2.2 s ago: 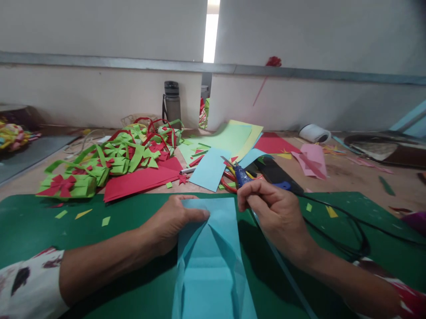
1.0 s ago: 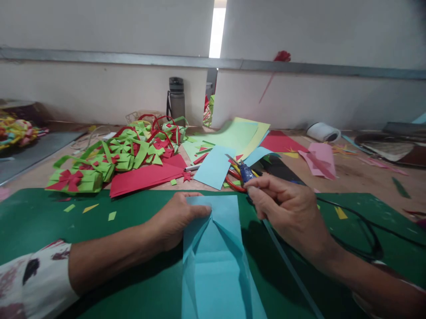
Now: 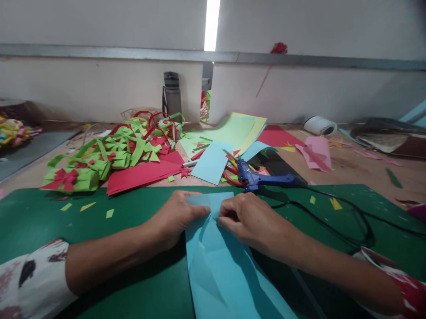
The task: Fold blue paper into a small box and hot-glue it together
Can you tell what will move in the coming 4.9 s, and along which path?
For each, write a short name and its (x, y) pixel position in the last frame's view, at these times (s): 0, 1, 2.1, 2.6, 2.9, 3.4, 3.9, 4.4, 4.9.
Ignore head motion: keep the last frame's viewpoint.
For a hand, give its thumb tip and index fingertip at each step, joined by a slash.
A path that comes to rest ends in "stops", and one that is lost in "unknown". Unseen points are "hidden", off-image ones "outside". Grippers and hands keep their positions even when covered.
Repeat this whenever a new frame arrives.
folded light blue paper: (220, 261) (214, 264) (213, 263) (214, 264) (213, 262) (213, 261) (213, 262) (212, 260) (219, 247)
left hand: (213, 215)/(208, 210) (215, 213)/(207, 207) (214, 213)/(209, 207) (215, 213)/(206, 209) (213, 213)/(207, 209) (214, 213)/(211, 207) (217, 218)/(209, 200) (218, 212)/(213, 194) (215, 190)/(211, 181)
right hand: (227, 219)/(232, 231) (226, 220)/(225, 232) (227, 221)/(231, 230) (227, 220)/(233, 231) (227, 220)/(231, 230) (228, 220)/(232, 231) (228, 221)/(232, 232) (228, 215)/(231, 227) (226, 210)/(231, 154)

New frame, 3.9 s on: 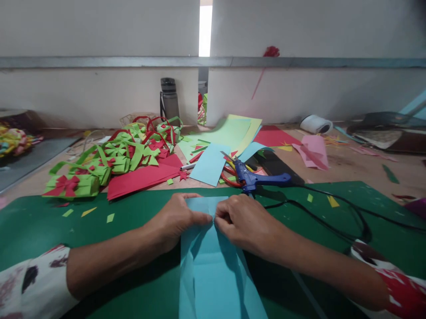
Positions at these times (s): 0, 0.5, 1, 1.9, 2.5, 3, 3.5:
folded light blue paper: (212, 262) (211, 260) (216, 247) (218, 245) (220, 240) (211, 238) (207, 249)
left hand: (215, 219)/(207, 201) (215, 213)/(210, 195) (210, 191)/(207, 183) (216, 186)/(210, 171) (220, 190)/(209, 172) (212, 192)/(203, 176) (202, 204)/(204, 186)
right hand: (226, 222)/(230, 232) (226, 215)/(228, 227) (222, 210)/(226, 155) (223, 201)/(222, 180) (221, 201)/(222, 167) (221, 205)/(221, 170) (223, 198)/(215, 186)

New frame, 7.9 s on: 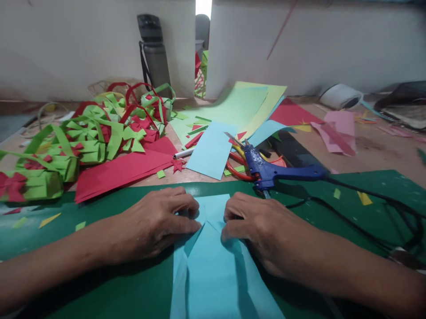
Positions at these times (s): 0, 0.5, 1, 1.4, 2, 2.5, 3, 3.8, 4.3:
left hand: (186, 226)/(198, 233) (185, 224)/(201, 234) (187, 225)/(202, 232) (186, 221)/(206, 228) (194, 216)/(203, 227) (197, 211)/(202, 226) (195, 221)/(203, 218) (197, 218)/(200, 220) (197, 217)/(200, 217)
right hand: (241, 236)/(238, 250) (242, 235)/(234, 248) (242, 238)/(237, 251) (240, 236)/(226, 248) (237, 234)/(224, 246) (241, 233)/(220, 242) (238, 232)/(221, 243) (237, 233)/(215, 240) (236, 231)/(209, 236)

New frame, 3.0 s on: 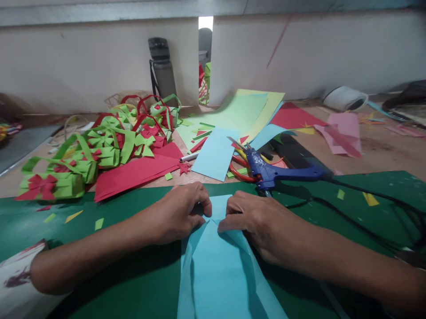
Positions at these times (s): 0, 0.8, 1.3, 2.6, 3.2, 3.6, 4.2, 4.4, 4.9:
folded light blue paper: (218, 266) (218, 265) (218, 265) (219, 270) (221, 267) (221, 265) (221, 287) (219, 284) (218, 273)
left hand: (201, 219)/(208, 217) (202, 216)/(205, 218) (202, 216)/(205, 215) (208, 215)/(207, 209) (205, 216)/(207, 210) (203, 213)/(207, 210) (186, 220)/(196, 248) (186, 223)/(195, 252) (187, 219)/(197, 252)
right hand: (241, 230)/(225, 240) (240, 231)/(219, 237) (239, 229)/(213, 234) (230, 233)/(206, 237) (231, 235)/(210, 237) (230, 235)/(214, 234) (231, 233)/(214, 235) stops

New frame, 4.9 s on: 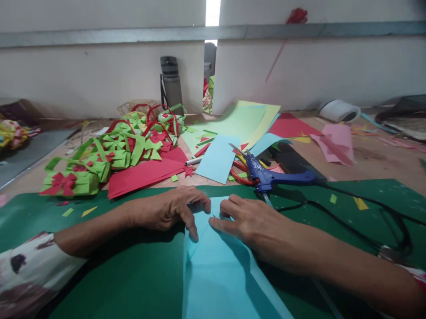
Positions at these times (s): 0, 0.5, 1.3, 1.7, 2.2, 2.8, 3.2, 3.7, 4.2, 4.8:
folded light blue paper: (220, 264) (221, 262) (220, 258) (218, 257) (218, 254) (218, 254) (220, 252) (218, 250) (222, 261) (205, 262)
left hand: (192, 216)/(201, 245) (188, 216)/(207, 235) (188, 217)/(207, 239) (188, 214)/(212, 230) (199, 217)/(216, 222) (195, 214)/(215, 223) (205, 219)/(223, 224) (203, 219)/(219, 223) (203, 213)/(219, 218) (180, 184)/(185, 190)
right hand: (234, 229)/(215, 230) (230, 227)/(215, 230) (233, 225)/(215, 226) (243, 217)/(228, 227) (247, 220)/(232, 232) (252, 220)/(226, 229) (242, 218)/(234, 230) (243, 220)/(232, 231) (244, 226)/(230, 232) (255, 216)/(237, 222)

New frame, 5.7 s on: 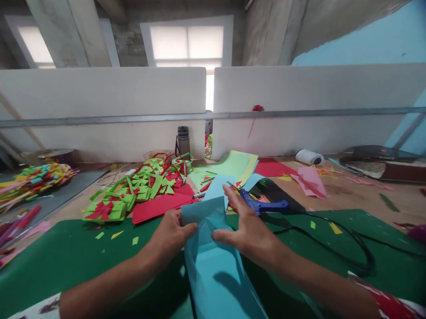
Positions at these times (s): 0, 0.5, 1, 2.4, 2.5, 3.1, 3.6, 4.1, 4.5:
left hand: (205, 229)/(208, 221) (210, 229)/(211, 216) (215, 226)/(218, 213) (214, 225)/(211, 218) (213, 224)/(210, 219) (216, 227)/(215, 227) (205, 231)/(206, 225) (211, 229)/(211, 220) (215, 232)/(215, 220)
right hand: (214, 231)/(223, 184) (214, 227)/(212, 220) (218, 228)/(213, 220) (228, 236)/(216, 229) (231, 236)/(214, 224) (224, 241)/(211, 228) (223, 230)/(218, 222) (225, 235)/(220, 229) (224, 234)/(221, 229)

